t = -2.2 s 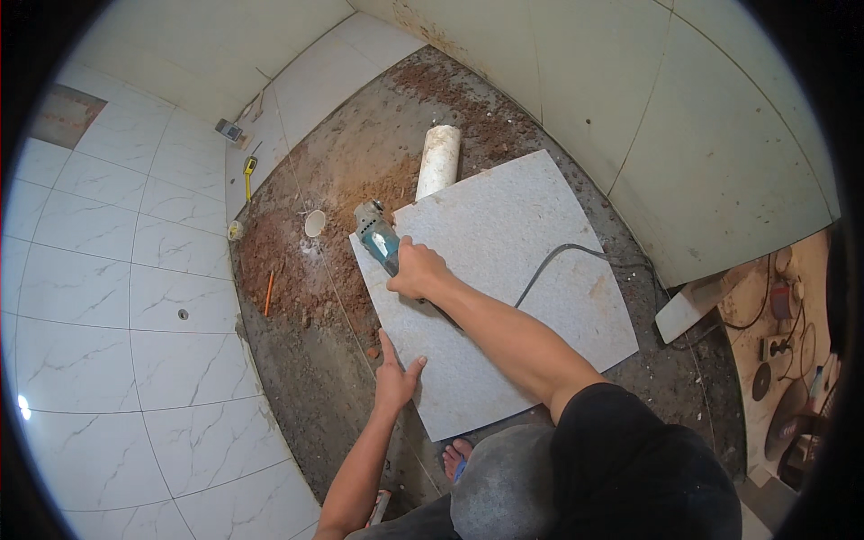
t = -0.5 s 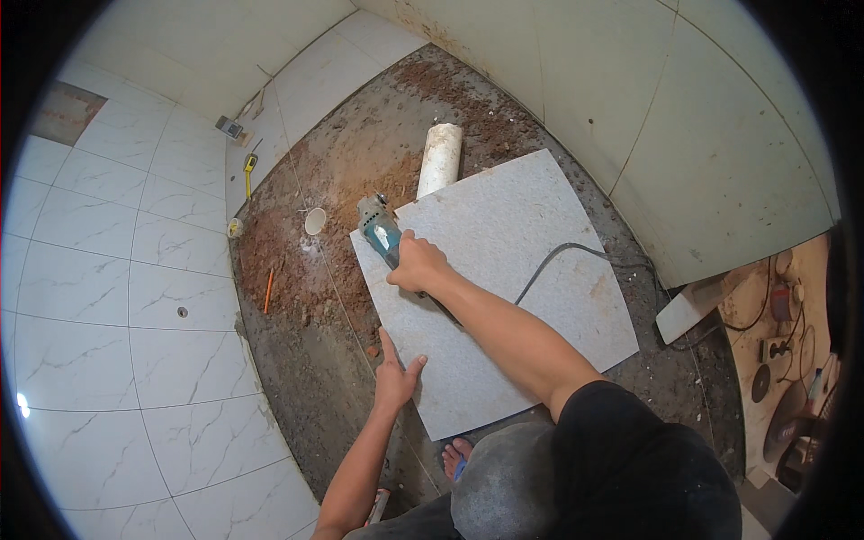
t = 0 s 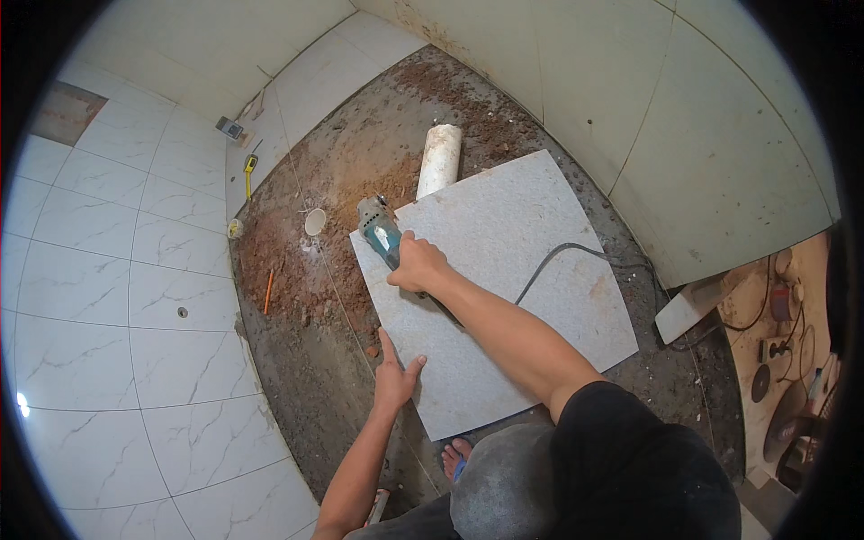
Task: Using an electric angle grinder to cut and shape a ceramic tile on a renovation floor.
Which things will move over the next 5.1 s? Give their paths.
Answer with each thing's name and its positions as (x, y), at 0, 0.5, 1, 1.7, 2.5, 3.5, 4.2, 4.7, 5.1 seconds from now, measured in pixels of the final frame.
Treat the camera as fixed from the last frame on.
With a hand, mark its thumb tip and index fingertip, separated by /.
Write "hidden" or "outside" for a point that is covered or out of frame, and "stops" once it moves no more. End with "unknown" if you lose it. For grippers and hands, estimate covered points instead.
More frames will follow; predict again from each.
teal corded angle grinder: (382, 236) (374, 241) (354, 253) stops
right hand: (395, 280)/(412, 246) (396, 283)/(408, 249) (372, 293)/(382, 263) (358, 292)/(376, 263) (355, 291)/(376, 260) (352, 291)/(376, 262) (355, 295)/(379, 264) stops

